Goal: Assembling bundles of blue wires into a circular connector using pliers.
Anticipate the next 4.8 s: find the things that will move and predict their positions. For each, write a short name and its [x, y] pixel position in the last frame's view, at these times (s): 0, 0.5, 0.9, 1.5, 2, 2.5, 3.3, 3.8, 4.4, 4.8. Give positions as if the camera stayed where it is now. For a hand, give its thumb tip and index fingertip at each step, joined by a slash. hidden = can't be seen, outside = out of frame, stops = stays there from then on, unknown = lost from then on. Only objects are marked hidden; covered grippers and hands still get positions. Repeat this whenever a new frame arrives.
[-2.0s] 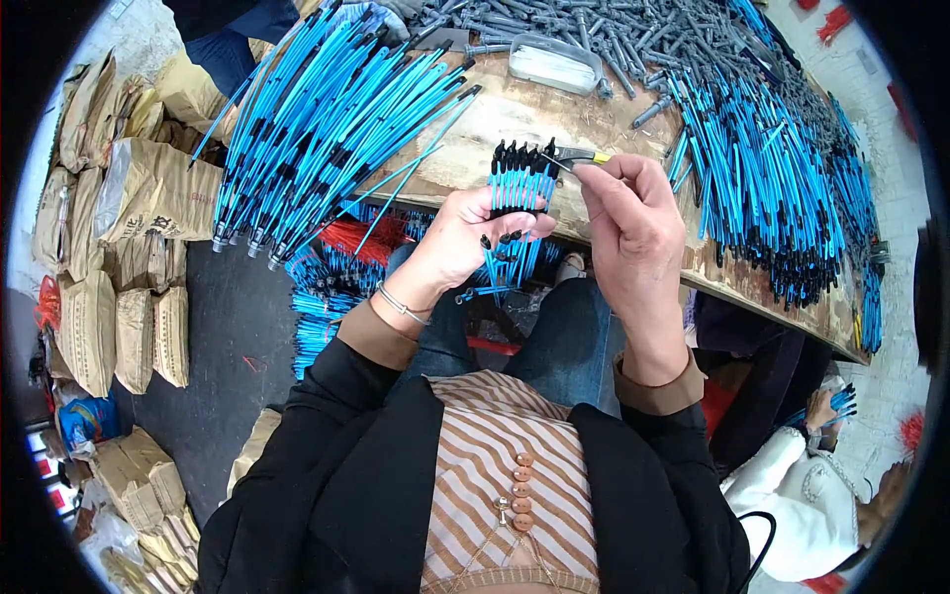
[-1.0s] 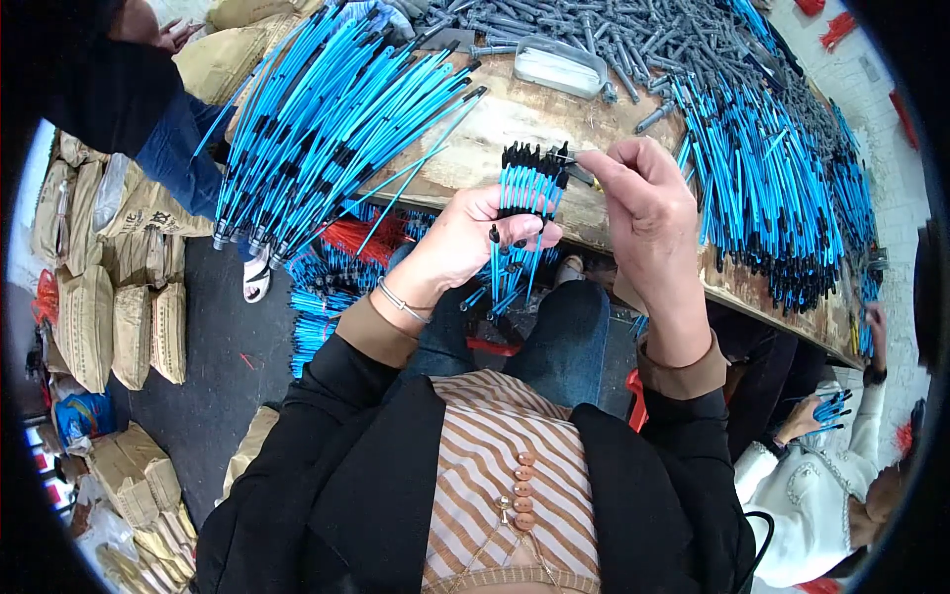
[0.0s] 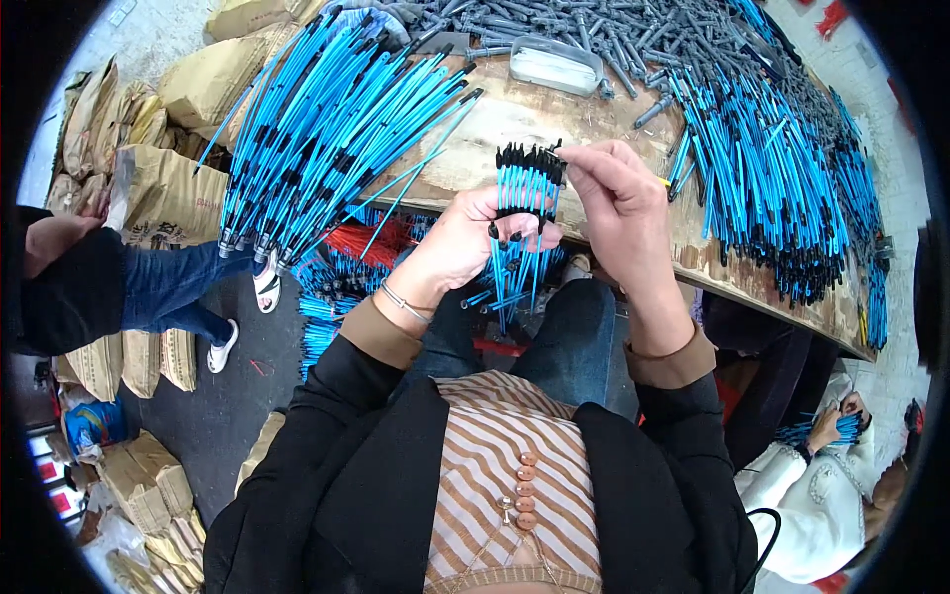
bundle of blue ribs with black joints: [525, 212] [527, 216] [528, 219] [526, 224] [523, 233] [524, 236] [518, 239] [508, 230] [521, 247] [522, 248]
thin metal wire: [540, 150] [537, 152] [534, 150] [535, 155] [535, 164] [540, 173] [532, 219] [515, 202] [517, 237] [529, 236]
left hand: [533, 227]/[546, 205] [535, 229]/[549, 210] [530, 198]/[552, 210] [530, 211]/[551, 216] [528, 218]/[550, 223] [539, 251]/[552, 236] [533, 257]/[548, 246] [528, 244]/[544, 225] [537, 259]/[547, 242] [540, 263]/[550, 246]
right hand: [574, 181]/[564, 159] [576, 170]/[552, 147] [581, 175]/[552, 150] [580, 177]/[551, 155] [573, 182]/[552, 163] [563, 189]/[544, 147] [552, 56]/[563, 61] [624, 42]/[614, 38] [545, 387]/[551, 396] [629, 259]/[626, 247]

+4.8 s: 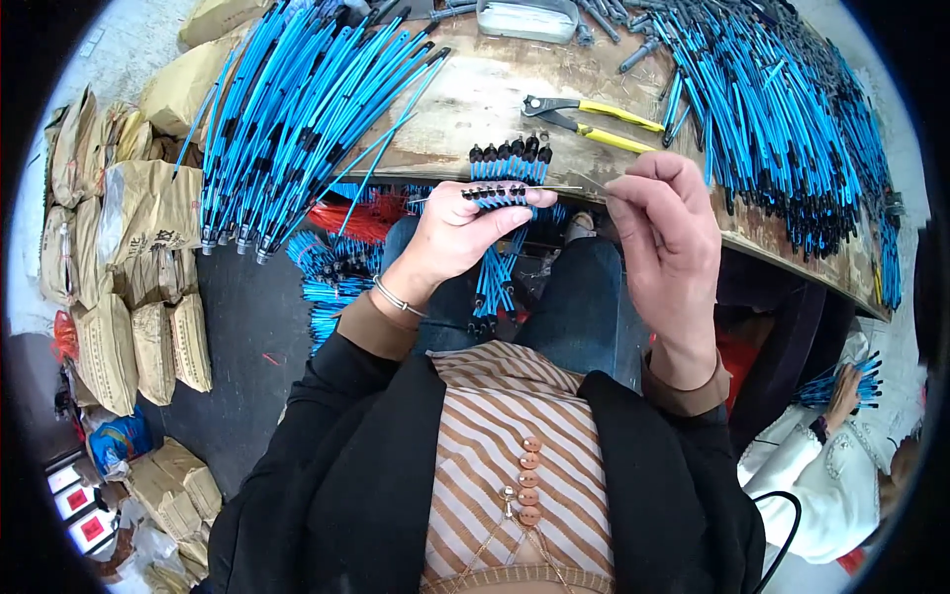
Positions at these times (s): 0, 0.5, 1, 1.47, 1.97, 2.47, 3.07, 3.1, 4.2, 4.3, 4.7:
bundle of blue ribs with black joints: [502, 205] [499, 198] [501, 198] [504, 200] [504, 198] [508, 200] [508, 199] [507, 199] [484, 199] stops
thin metal wire: [508, 192] [510, 183] [512, 184] [504, 188] [501, 184] [500, 186] [504, 179] [504, 179] [486, 189] stops
thin metal wire: [582, 175] [558, 147] [556, 145] [554, 142] [553, 137] [554, 137] [551, 132] [550, 132] [527, 135] stops
right hand: [618, 206]/[612, 192] [601, 176]/[588, 155] [596, 177]/[583, 155] [597, 174]/[581, 147] [597, 173]/[579, 142] [592, 178]/[578, 141] [599, 168]/[578, 136] [598, 168]/[576, 137] [583, 146]/[563, 131] [585, 151]/[563, 135] [585, 155]/[567, 134]

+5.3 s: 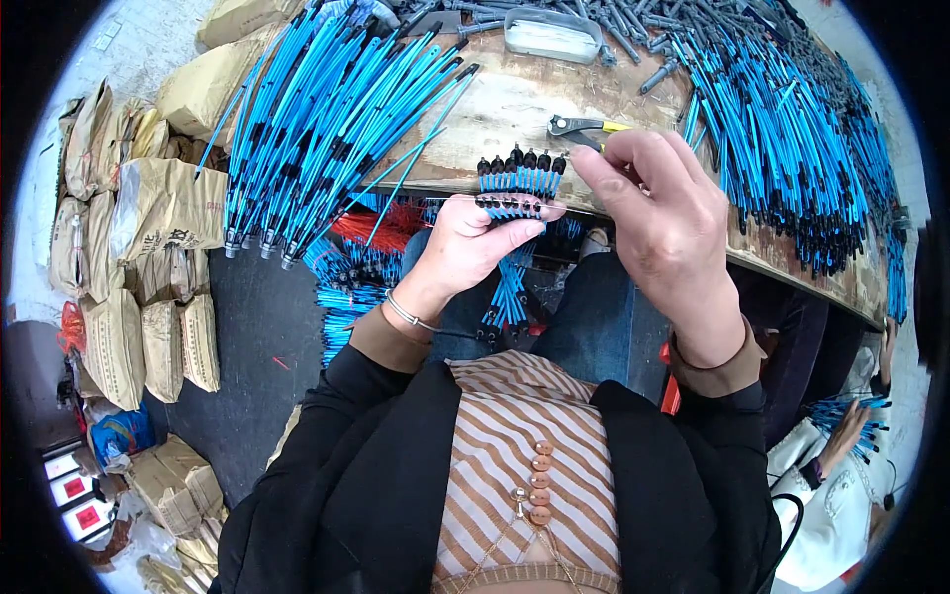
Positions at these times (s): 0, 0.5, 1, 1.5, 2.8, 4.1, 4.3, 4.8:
bundle of blue ribs with black joints: [514, 217] [519, 219] [511, 214] [511, 215] [519, 221] [517, 147] [509, 288] [528, 276]
yellow-handled pliers: [594, 131] [594, 131] [594, 131] [594, 131] [594, 131] [594, 131] [612, 139] [618, 119]
thin metal wire: [517, 206] [522, 210] [516, 203] [519, 206] [523, 212] [506, 330] [502, 354] [499, 385]
thin metal wire: [552, 157] [543, 160] [528, 160] [523, 161] [531, 169] hidden hidden [531, 328]
left hand: [537, 230]/[552, 209] [540, 231]/[555, 215] [531, 230]/[540, 214] [533, 230]/[549, 208] [544, 235]/[557, 220] [539, 103]/[544, 72] [533, 257]/[547, 240] [517, 301]/[543, 288]
right hand: [610, 177]/[589, 153] [590, 176]/[563, 153] [592, 174]/[553, 152] [574, 174]/[543, 154] [573, 172]/[553, 142] [684, 174]/[694, 135] [634, 145]/[632, 115] [580, 29]/[582, 31]

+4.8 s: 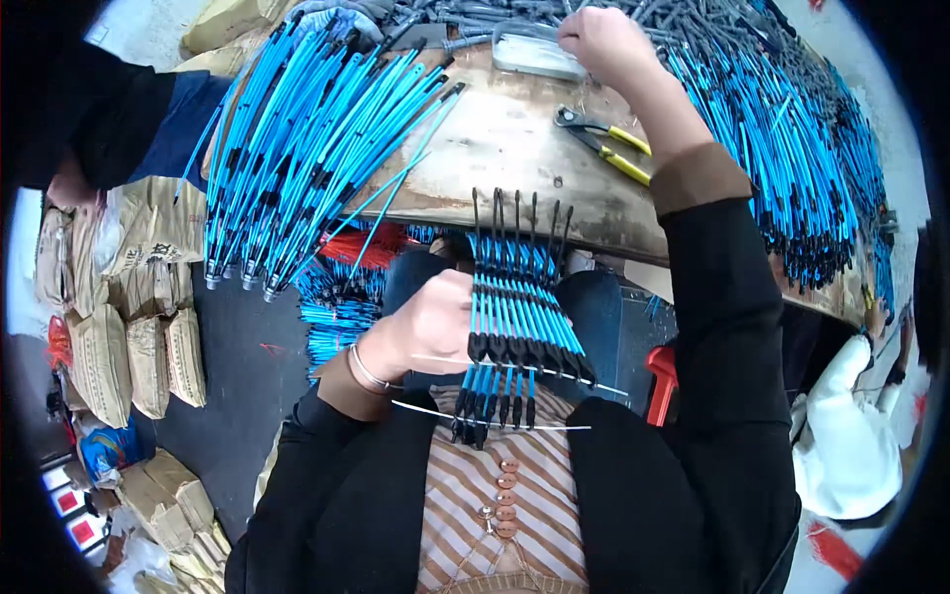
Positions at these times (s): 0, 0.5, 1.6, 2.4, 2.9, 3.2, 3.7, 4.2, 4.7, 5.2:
thin metal wire: [490, 425] hidden [494, 426] [498, 426] [481, 418] [480, 417] [476, 414] [485, 410] stops
thin metal wire: hidden hidden [586, 218] [600, 217] [579, 202] [569, 197] hidden hidden hidden hidden
left hand: [504, 340]/[530, 327] [511, 352]/[532, 335] [505, 343]/[530, 337] [508, 345]/[532, 335] [500, 352]/[523, 333] [503, 350]/[521, 331] [496, 353]/[519, 332] stops
right hand: [567, 44]/[569, 45] [562, 49]/[567, 51] [620, 238]/[606, 221] [634, 240]/[621, 225] [609, 213]/[600, 205] [603, 206]/[593, 201] [577, 193]/[560, 181] [602, 209]/[585, 202] [607, 205]/[593, 205] [592, 196]/[572, 192]

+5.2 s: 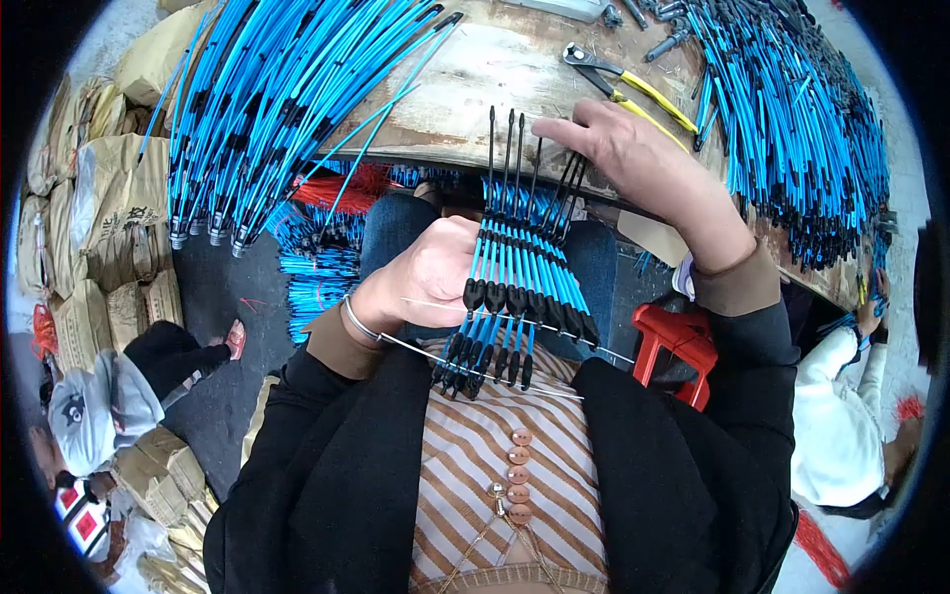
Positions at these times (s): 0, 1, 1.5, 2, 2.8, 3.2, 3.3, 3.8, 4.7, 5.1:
bundle of blue ribs with black joints: [520, 264] [518, 258] [515, 253] [511, 246] [511, 246] [510, 244] [508, 243] [499, 251] [524, 316] [528, 299]
thin metal wire: [478, 373] [475, 360] [470, 355] [468, 350] [467, 349] [464, 344] [464, 343] [457, 350] [527, 291] hidden
thin metal wire: [518, 316] [514, 304] [510, 298] [506, 288] [504, 289] [501, 283] [499, 282] [495, 288] [539, 255] [535, 233]
left hand: [485, 309]/[519, 288] [494, 300]/[521, 279] [499, 292]/[504, 278] [496, 283]/[494, 273] [496, 284]/[501, 273] [497, 277]/[492, 270] [494, 277]/[490, 270] [486, 287]/[485, 285] [541, 329]/[554, 320] [531, 319]/[544, 281]
right hand: [602, 142]/[580, 135] [601, 142]/[585, 141] [590, 132]/[571, 130] [570, 120]/[539, 117] [563, 120]/[542, 115] [562, 117]/[538, 113] [563, 116]/[539, 113] [548, 126]/[512, 120] [544, 333]/[533, 295] [506, 301]/[542, 260]

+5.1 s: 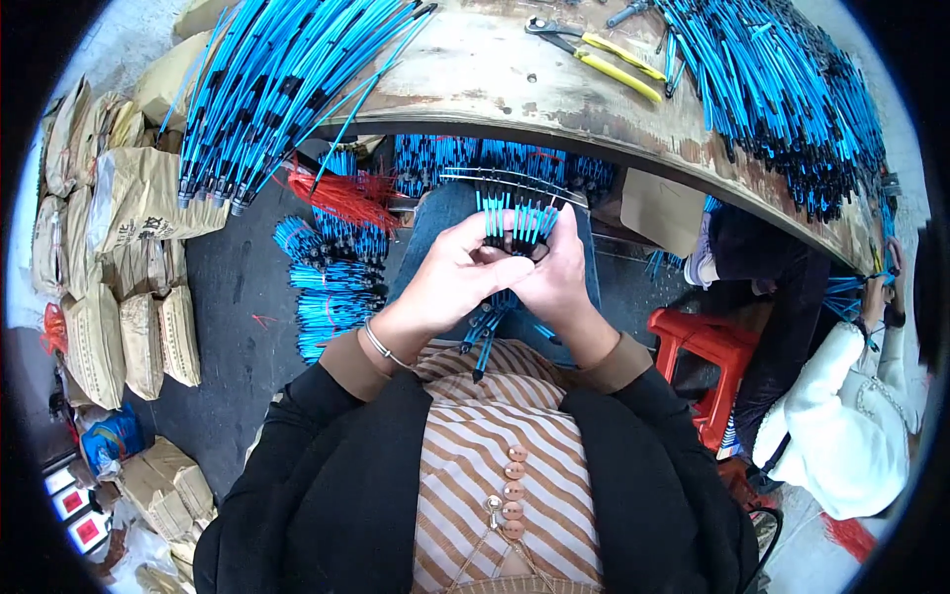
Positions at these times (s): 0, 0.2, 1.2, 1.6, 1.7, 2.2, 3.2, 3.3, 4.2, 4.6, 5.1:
bundle of blue ribs with black joints: [512, 249] [524, 236] [514, 239] [514, 227] [511, 226] [533, 218] [509, 233] [505, 237] [504, 235] [505, 235] [507, 227]
thin metal wire: [512, 181] [540, 163] [522, 174] [523, 170] [521, 166] [532, 170] [510, 179] [505, 182] [513, 173] stops
gray circular connector: hidden hidden hidden hidden hidden hidden outside outside [458, 143] [452, 137] [456, 62]
left hand: [516, 268]/[526, 228] [468, 256]/[463, 209] [465, 172]/[474, 157] [467, 168]/[476, 148] [474, 176]/[480, 148] [412, 40]/outside outside [405, 7]/outside [448, 150]/[464, 109] [443, 147]/[452, 108] [448, 85]/[447, 60]
right hand: [491, 256]/[523, 210] [496, 242]/[532, 201] [498, 227]/[510, 213] [500, 223]/[511, 208] [499, 224]/[509, 210] [516, 215]/[523, 200] [493, 225]/[505, 212] [491, 228]/[502, 214] [489, 227]/[501, 209] stops

